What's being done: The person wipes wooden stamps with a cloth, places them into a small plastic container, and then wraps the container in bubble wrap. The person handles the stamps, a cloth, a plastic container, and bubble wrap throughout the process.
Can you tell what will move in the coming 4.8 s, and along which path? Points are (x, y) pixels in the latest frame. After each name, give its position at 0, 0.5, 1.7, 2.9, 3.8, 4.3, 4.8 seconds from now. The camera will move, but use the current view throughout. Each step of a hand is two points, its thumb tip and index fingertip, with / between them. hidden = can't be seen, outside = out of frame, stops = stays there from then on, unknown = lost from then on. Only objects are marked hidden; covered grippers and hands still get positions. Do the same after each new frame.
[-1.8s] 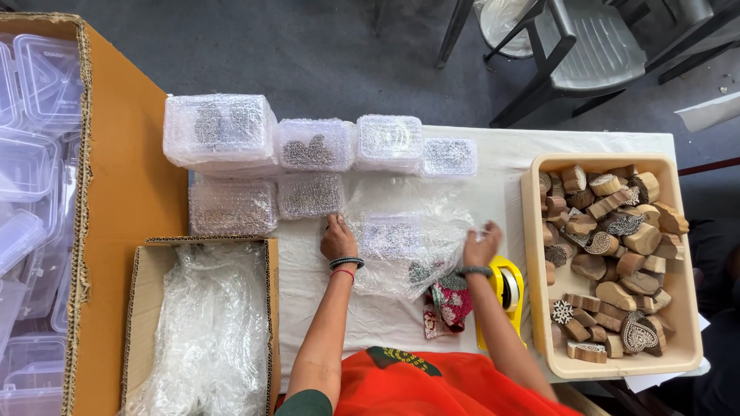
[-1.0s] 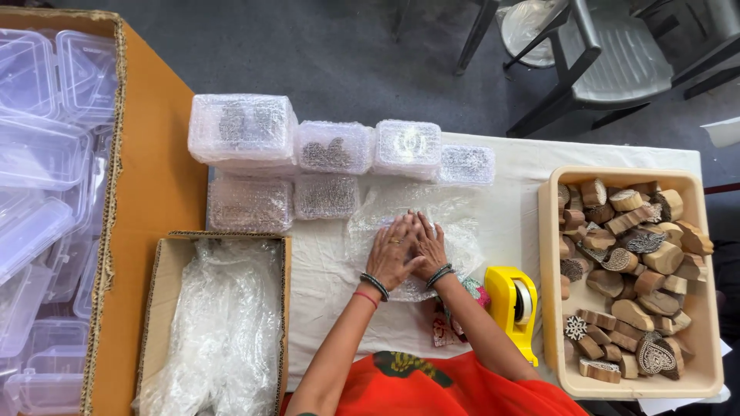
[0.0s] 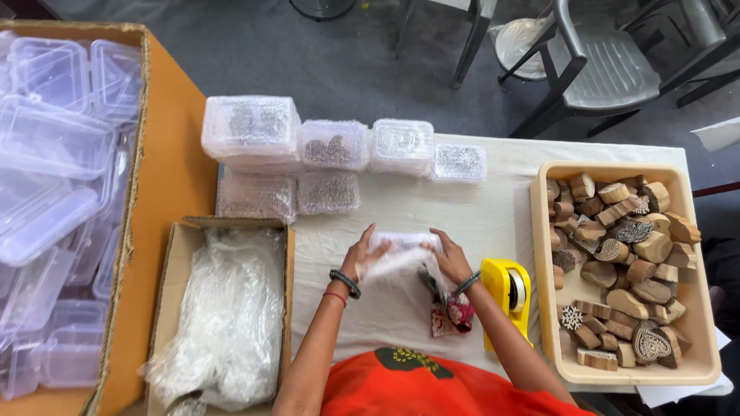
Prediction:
bubble wrap sheet: (401, 253) (407, 247) (401, 227) (408, 256) (409, 261) (408, 260) (406, 255)
left hand: (391, 251)/(370, 222) (358, 238)/(346, 237) (357, 254)/(346, 244) (378, 275)/(387, 263) (378, 280)/(377, 273) (384, 262)/(390, 255) (390, 271)/(390, 257)
right hand: (421, 248)/(433, 224) (451, 227)/(456, 237) (406, 214)/(411, 204) (431, 272)/(436, 257) (410, 285)/(403, 272) (409, 295)/(410, 281) (414, 287)/(412, 283)

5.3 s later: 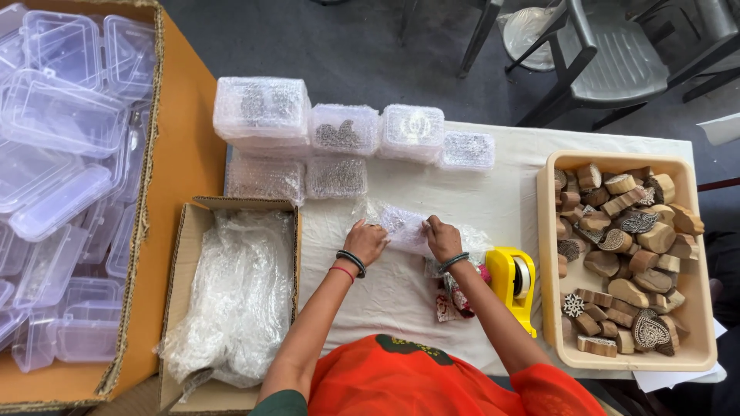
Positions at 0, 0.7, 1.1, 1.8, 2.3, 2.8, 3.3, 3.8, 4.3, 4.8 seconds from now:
left hand: (390, 242)/(386, 236) (380, 213)/(377, 205) (422, 249)/(427, 228) (419, 258)/(428, 227) (423, 261)/(430, 230) (422, 262)/(431, 230) (419, 263)/(431, 230) (419, 266)/(431, 231) (418, 267)/(430, 230) (422, 253)/(410, 207)
right hand: (424, 221)/(428, 225) (430, 218)/(435, 219) (429, 215)/(439, 221) (454, 235)/(450, 223) (444, 245)/(445, 240) (445, 236)/(454, 225) (434, 256)/(439, 240) (436, 246)/(450, 232) (435, 237)/(445, 226) (433, 225)/(423, 224)

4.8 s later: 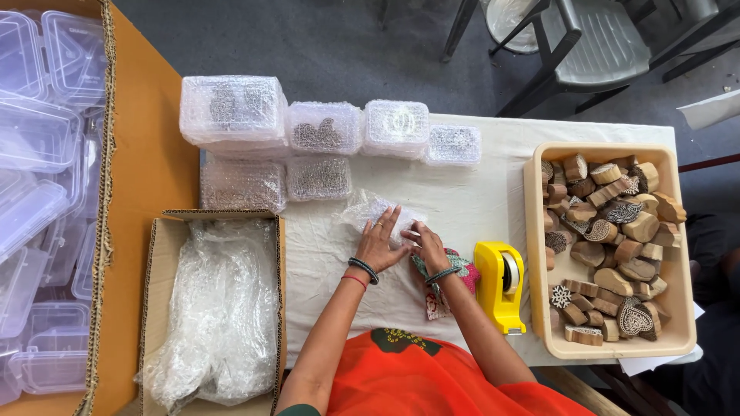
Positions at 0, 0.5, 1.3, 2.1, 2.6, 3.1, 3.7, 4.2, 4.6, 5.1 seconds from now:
left hand: (411, 254)/(398, 207) (387, 228)/(385, 221) (401, 253)/(393, 228) (364, 228)/(361, 225) (364, 216)/(354, 221) (367, 210)/(357, 209) (358, 210)/(365, 207) (365, 209)/(355, 199) (370, 216)/(368, 202) (379, 231)/(364, 209)
right hand: (422, 224)/(411, 222) (415, 238)/(418, 218) (394, 253)/(388, 224) (390, 240)/(387, 217) (389, 239)/(387, 215) (388, 239)/(386, 216) (388, 239)/(385, 216) (387, 239)/(386, 216) (387, 241)/(381, 220) (390, 243)/(387, 218)

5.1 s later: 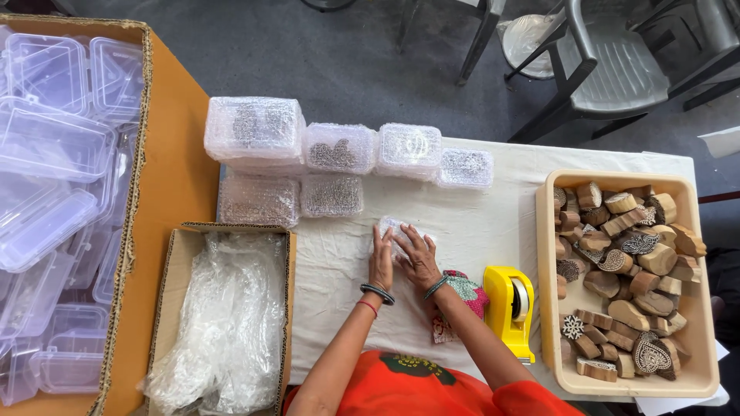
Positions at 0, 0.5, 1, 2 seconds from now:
left hand: (389, 246)/(375, 224) (379, 244)/(386, 225) (396, 249)/(398, 228) (401, 249)/(399, 224)
right hand: (399, 258)/(397, 233) (397, 255)/(394, 237) (398, 255)/(407, 224) (410, 241)/(403, 228)

